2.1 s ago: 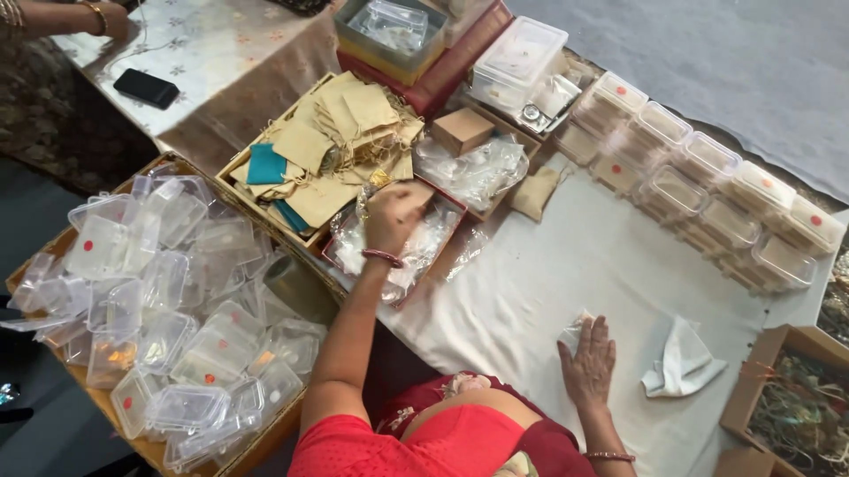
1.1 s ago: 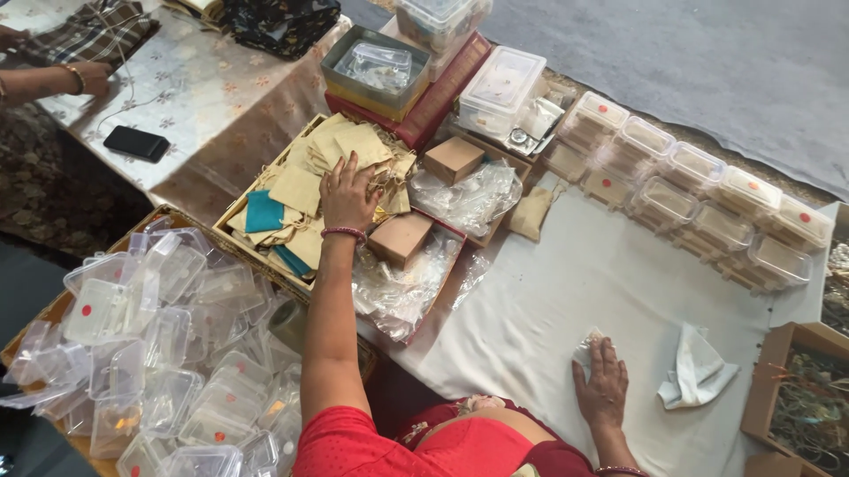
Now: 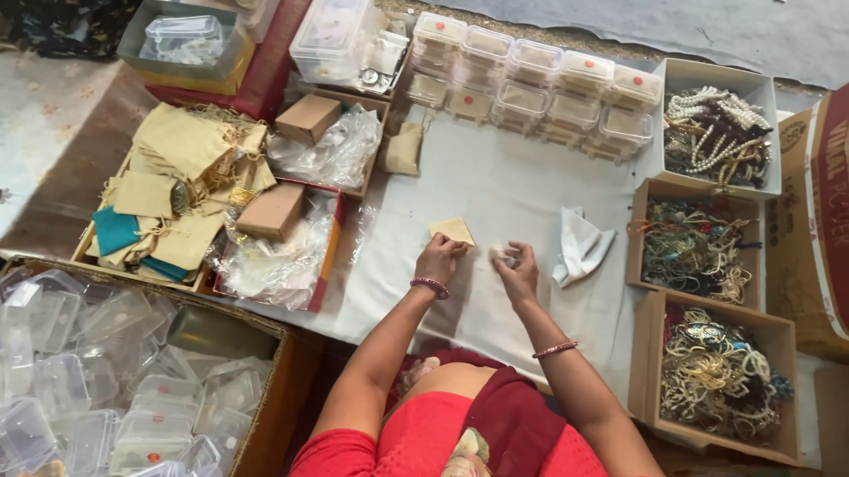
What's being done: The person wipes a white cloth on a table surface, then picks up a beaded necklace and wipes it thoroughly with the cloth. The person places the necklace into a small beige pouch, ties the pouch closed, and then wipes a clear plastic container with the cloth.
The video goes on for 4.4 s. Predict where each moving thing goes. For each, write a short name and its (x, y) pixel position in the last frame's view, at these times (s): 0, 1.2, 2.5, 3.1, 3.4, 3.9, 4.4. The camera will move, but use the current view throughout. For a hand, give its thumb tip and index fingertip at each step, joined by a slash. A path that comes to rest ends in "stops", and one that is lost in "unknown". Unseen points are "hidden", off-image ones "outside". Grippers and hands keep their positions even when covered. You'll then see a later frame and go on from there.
small beige drawstring pouch: (451, 232) (475, 242) (469, 255) (469, 248) (467, 248) (472, 252) (505, 252)
small plastic-wrapped necklace packet: (501, 254) (488, 247) (472, 251) hidden hidden hidden hidden
left hand: (454, 257)/(462, 246) (478, 261)/(472, 247) (454, 249)/(466, 240) (460, 248)/(466, 239) (460, 245)/(466, 240) (470, 249)/(474, 236) (468, 247)/(467, 232)
right hand: (495, 259)/(509, 244) (483, 248)/(492, 239) (484, 263)/(484, 252) (469, 264)/(480, 261) (471, 262)/(468, 264) (468, 268)/(479, 268) (495, 253)/(505, 254)

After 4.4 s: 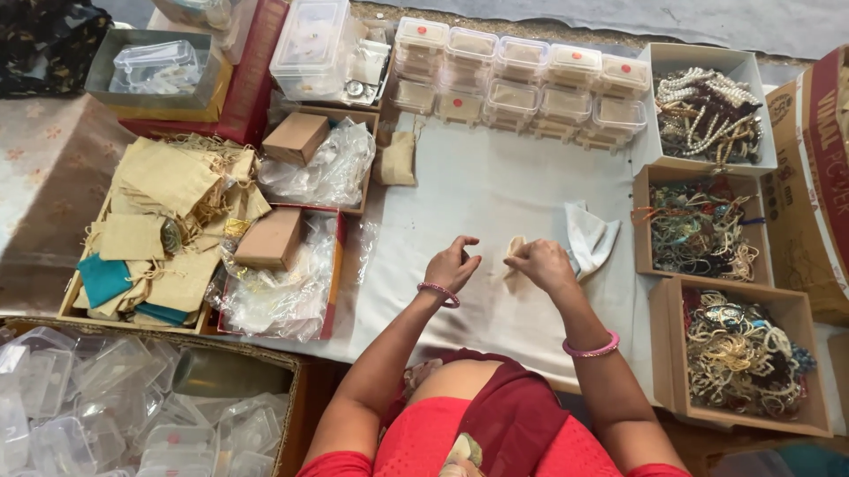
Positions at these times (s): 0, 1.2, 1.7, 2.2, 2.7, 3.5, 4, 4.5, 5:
white cloth: (589, 238) (589, 238) (473, 239) (505, 257) (470, 258) (466, 242) (501, 258) (530, 214) (492, 235)
small beige drawstring pouch: (515, 260) (475, 266) (467, 276) (474, 268) (483, 266) (466, 275) (472, 262) (487, 256) (483, 261)
left hand: (478, 259)/(474, 244) (464, 252)/(462, 258) (463, 261)/(466, 265) (462, 259)/(465, 264) (459, 254)/(461, 263) (458, 257)/(461, 262) (461, 257)/(466, 262) (476, 272)/(486, 263) (478, 278)/(480, 271)
right hand: (506, 263)/(515, 262) (517, 240)/(531, 230) (483, 270)/(470, 249) (522, 287)/(501, 280) (479, 298)/(455, 280) (476, 276)/(462, 264) (523, 287)/(502, 280) (528, 249)/(515, 228) (498, 271)/(492, 245)

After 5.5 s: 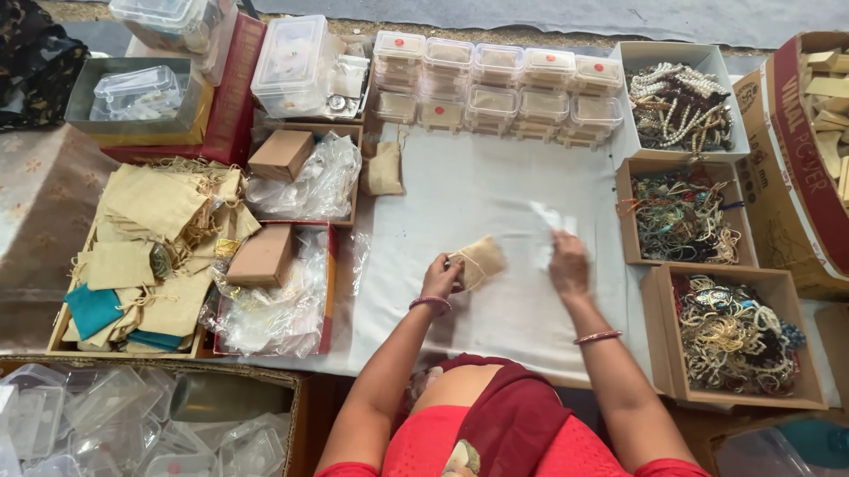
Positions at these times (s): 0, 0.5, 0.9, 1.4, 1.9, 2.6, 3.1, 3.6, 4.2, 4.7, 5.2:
white cloth: (553, 225) (504, 233) (459, 245) (517, 232) (461, 234) (449, 251) (520, 235) (463, 279) (550, 223) (462, 236) (470, 251)
small beige drawstring pouch: (478, 261) (470, 260) (481, 259) (470, 264) (458, 265) (477, 259) (469, 260) (471, 264) (476, 245) (462, 257) (474, 256)
left hand: (462, 261)/(463, 257) (460, 266)/(458, 263) (449, 260)/(454, 267) (450, 261)/(455, 267) (456, 266)/(454, 266) (450, 270)/(453, 269) (455, 264)/(454, 266) (450, 255)/(449, 273) (466, 255)/(463, 249) (455, 272)/(458, 265) (460, 275)/(456, 263)
right hand: (556, 239)/(557, 235) (521, 266)/(503, 239) (464, 281)/(454, 261) (525, 265)/(511, 253) (476, 263)/(463, 244) (465, 288)/(450, 266) (532, 253)/(524, 253) (489, 299)/(471, 298) (556, 243)/(546, 223) (477, 261)/(459, 240) (489, 291)/(467, 270)

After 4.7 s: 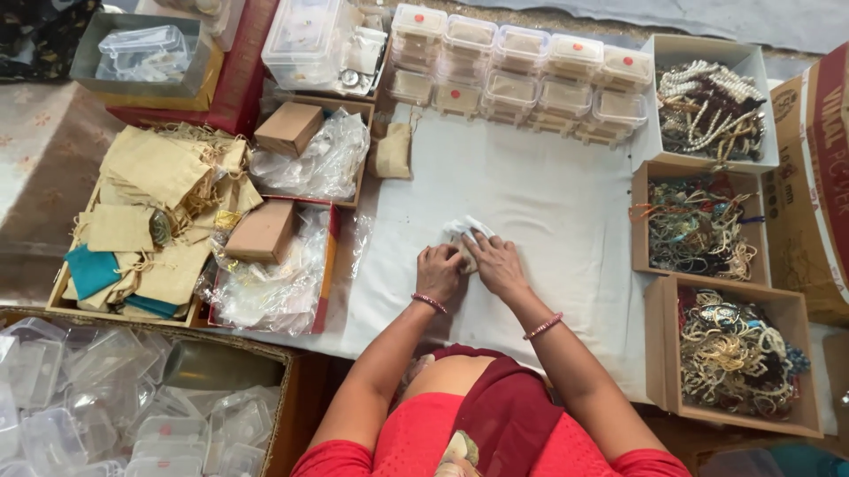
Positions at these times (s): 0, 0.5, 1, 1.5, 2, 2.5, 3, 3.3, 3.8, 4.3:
white cloth: (468, 231) (475, 247) (456, 240) (529, 227) (589, 244) (565, 254) stops
small beige drawstring pouch: (467, 252) (479, 251) (475, 251) (475, 251) (458, 244) (453, 242) (437, 241) (437, 241) (437, 241) (465, 241)
left hand: (458, 266)/(462, 259) (463, 270)/(460, 257) (460, 271)/(459, 256) (460, 271)/(458, 258) (450, 251)/(443, 253) (455, 275)/(443, 278) (174, 359)/(156, 363) (214, 420)/(204, 416) (151, 437)/(149, 424) (330, 236)/(309, 225)
right hand: (481, 257)/(465, 234) (491, 289)/(471, 266) (484, 274)/(460, 251) (534, 260)/(529, 232) (557, 259)/(559, 233) (480, 273)/(479, 253) (471, 272)/(466, 254) (471, 273)/(466, 254) (472, 275)/(468, 256) (466, 271)/(445, 257)

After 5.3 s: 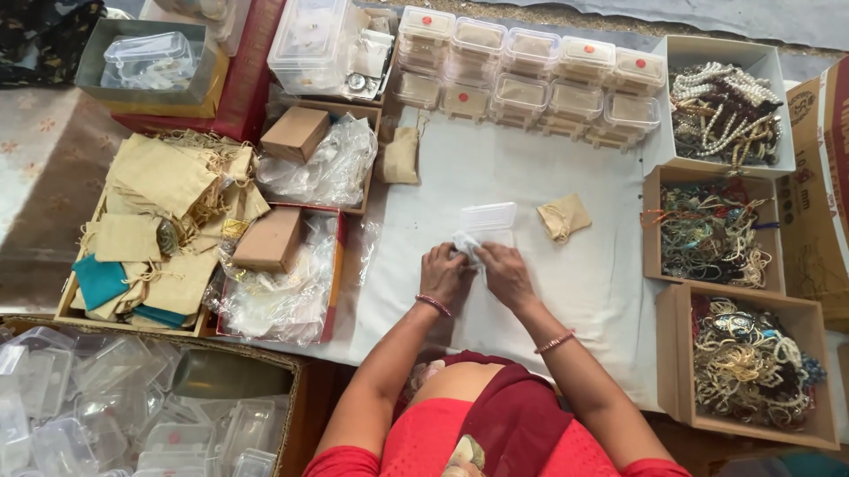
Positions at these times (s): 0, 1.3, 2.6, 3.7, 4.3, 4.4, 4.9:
white cloth: (468, 246) (475, 244) (495, 247) (473, 223) (468, 208) (488, 201) (497, 209)
left hand: (475, 272)/(467, 263) (469, 270)/(457, 223) (471, 268)/(464, 225) (481, 273)/(456, 226) (485, 267)/(465, 239) stops
right hand: (491, 260)/(480, 246) (479, 255)/(475, 246) (490, 250)/(492, 249) (483, 237)/(472, 225) (478, 223)/(472, 209) (485, 219)/(482, 205) (500, 225)/(488, 223)

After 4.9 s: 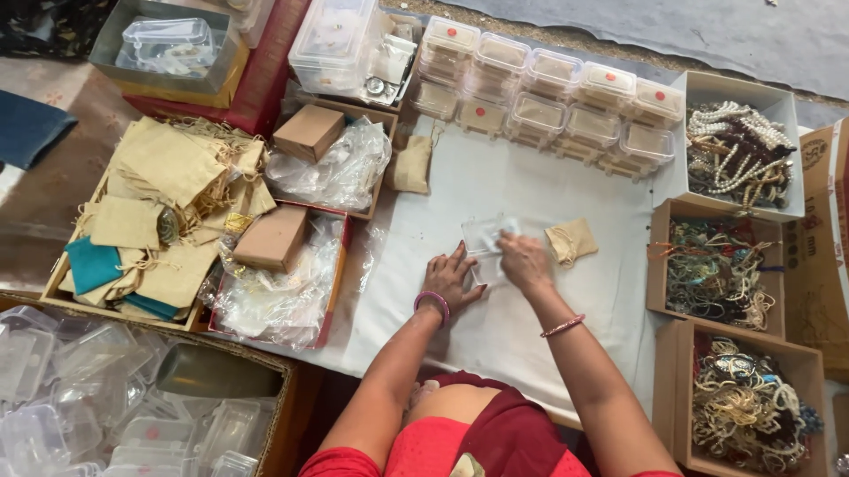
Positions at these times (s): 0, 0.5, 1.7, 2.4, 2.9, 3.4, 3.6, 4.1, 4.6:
white cloth: (505, 232) (483, 230) (503, 226) (483, 247) (488, 237) (494, 245) (522, 238) (522, 235) (492, 249)
clear plastic container with hinged lid: (490, 250) (493, 250) (488, 249) (497, 253) (499, 257) (501, 260) (499, 258) (498, 258) (504, 265)
right hand: (506, 247)/(494, 244) (482, 240)/(480, 231) (503, 241)/(500, 231) (484, 260)/(481, 255) (482, 254)/(479, 250) (481, 264)/(483, 264) (509, 257)/(513, 253) (515, 247)/(516, 243) (487, 264)/(487, 257)

